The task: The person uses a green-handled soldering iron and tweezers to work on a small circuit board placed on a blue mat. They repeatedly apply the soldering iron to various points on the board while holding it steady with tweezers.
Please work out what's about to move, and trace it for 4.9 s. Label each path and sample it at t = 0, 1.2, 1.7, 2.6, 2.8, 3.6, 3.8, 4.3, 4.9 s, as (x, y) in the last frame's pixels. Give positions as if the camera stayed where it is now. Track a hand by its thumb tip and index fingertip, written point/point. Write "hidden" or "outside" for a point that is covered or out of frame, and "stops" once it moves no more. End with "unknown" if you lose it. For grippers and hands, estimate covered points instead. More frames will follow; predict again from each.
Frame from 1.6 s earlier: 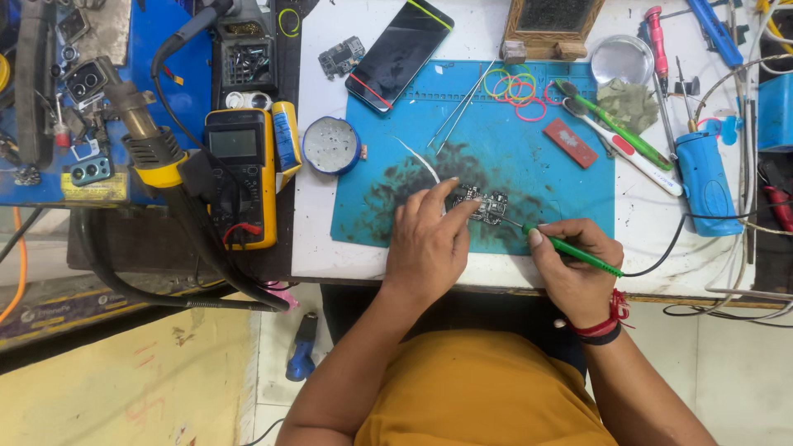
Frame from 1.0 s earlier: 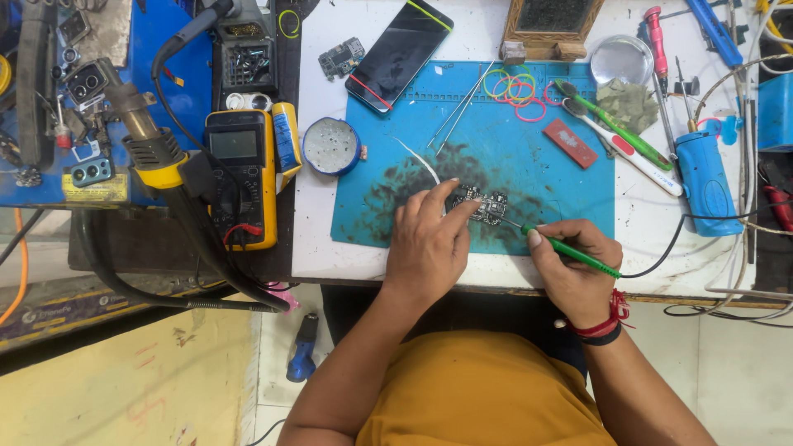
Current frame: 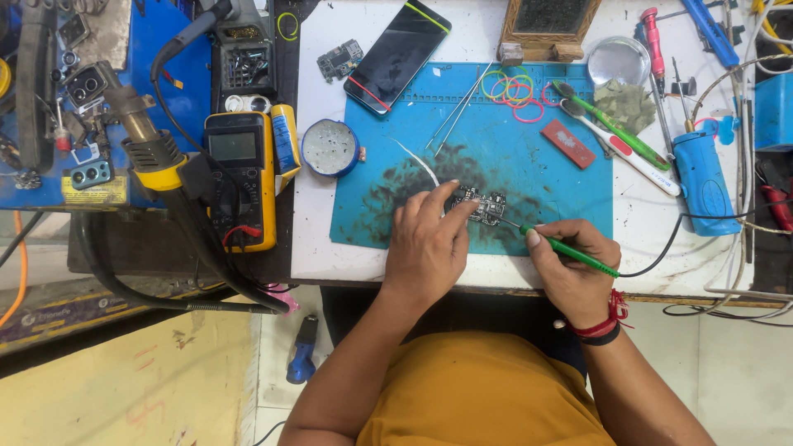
green-handled soldering iron: (561, 247) (577, 250) (550, 264) (566, 266) (570, 263) (561, 270) (559, 274) (541, 254) (476, 282)
small black circuit board: (480, 207) (479, 224) (479, 224) (479, 224) (484, 217) (489, 221) stops
right hand: (535, 235)/(540, 231) (562, 239)/(560, 222) (531, 250)/(535, 232) (552, 256)/(557, 245) (550, 249)/(560, 244) (539, 254)/(548, 253) (537, 255)/(546, 253) (515, 235)/(523, 233) (462, 268)/(469, 267)

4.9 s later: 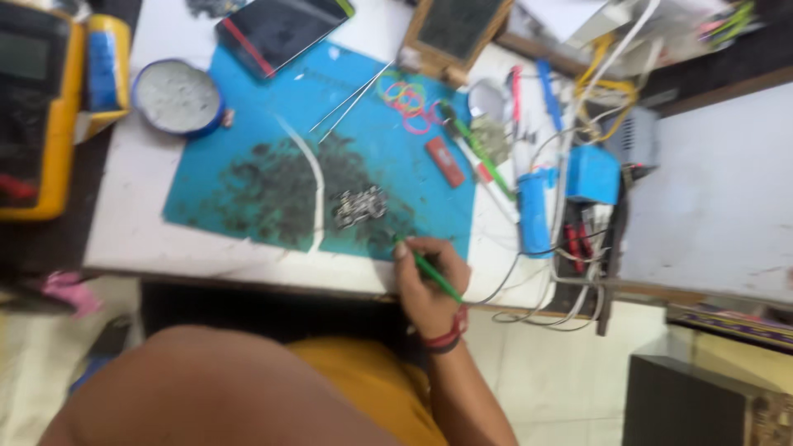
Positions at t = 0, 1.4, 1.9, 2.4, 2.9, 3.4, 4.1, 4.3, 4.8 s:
green-handled soldering iron: (421, 261) (487, 261) (485, 256) (488, 257) (495, 262) (492, 260) (491, 259) (491, 258) (502, 248)
small black circuit board: (359, 206) (420, 210) stops
left hand: (467, 360)/(472, 325) (411, 235)/(401, 196) (410, 234)/(400, 195) (413, 234)/(402, 196) (416, 234)/(402, 196) (417, 235)/(402, 194) (418, 235)/(402, 194) (418, 234)/(402, 195) (430, 242)/(403, 192)
right hand: (407, 249)/(415, 247) (464, 244)/(471, 241) (464, 243)/(471, 239) (465, 243)/(472, 239) (474, 243)/(482, 241) (471, 243)/(477, 241) (470, 241)/(477, 239) (470, 242)/(477, 240) (486, 236)/(491, 228)

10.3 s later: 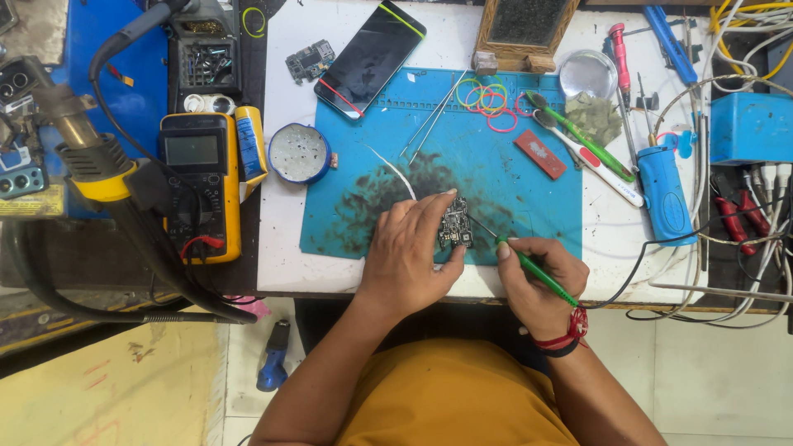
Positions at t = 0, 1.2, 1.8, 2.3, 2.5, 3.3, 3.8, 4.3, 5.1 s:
left hand: (459, 250)/(449, 192) (460, 250)/(449, 191) (459, 249)/(448, 190) (463, 247)/(446, 187) (466, 255)/(431, 186) (447, 238)/(441, 194) (449, 238)/(438, 204) stops

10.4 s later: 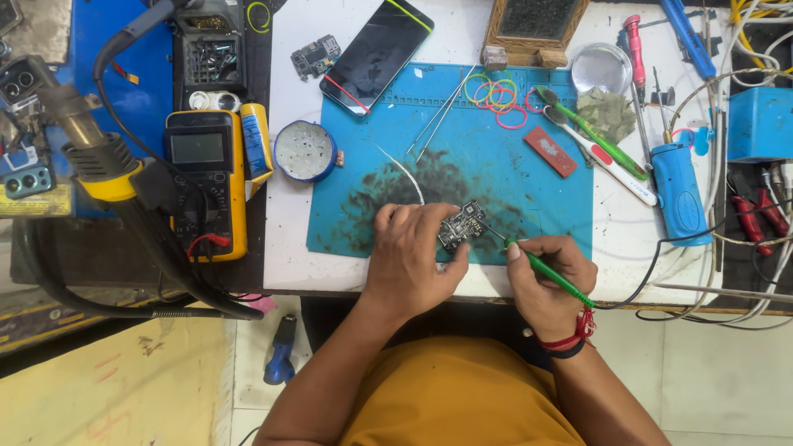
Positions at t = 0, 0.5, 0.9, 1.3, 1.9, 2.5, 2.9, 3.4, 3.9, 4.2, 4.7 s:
green-handled soldering iron: (538, 264) (536, 264) (537, 264) (533, 266) (534, 265) (533, 264) (533, 265) (550, 257) (551, 253) (541, 269) (535, 272)
left hand: (465, 249)/(452, 208) (464, 246)/(454, 211) (463, 246)/(454, 210) (462, 247)/(453, 211) (462, 247)/(453, 211) (462, 247)/(453, 211) (462, 247)/(453, 212) (452, 240)/(456, 213) (461, 256)/(458, 213) (455, 252)/(454, 209) (455, 249)/(456, 209)
right hand: (516, 247)/(525, 244) (514, 246)/(523, 243) (513, 247)/(521, 244) (511, 247)/(520, 246) (513, 247)/(521, 244) (512, 248)/(520, 245) (510, 248)/(519, 245) (533, 241)/(541, 237) (532, 241)/(538, 236) (515, 254)/(524, 252) (508, 255)/(519, 256)

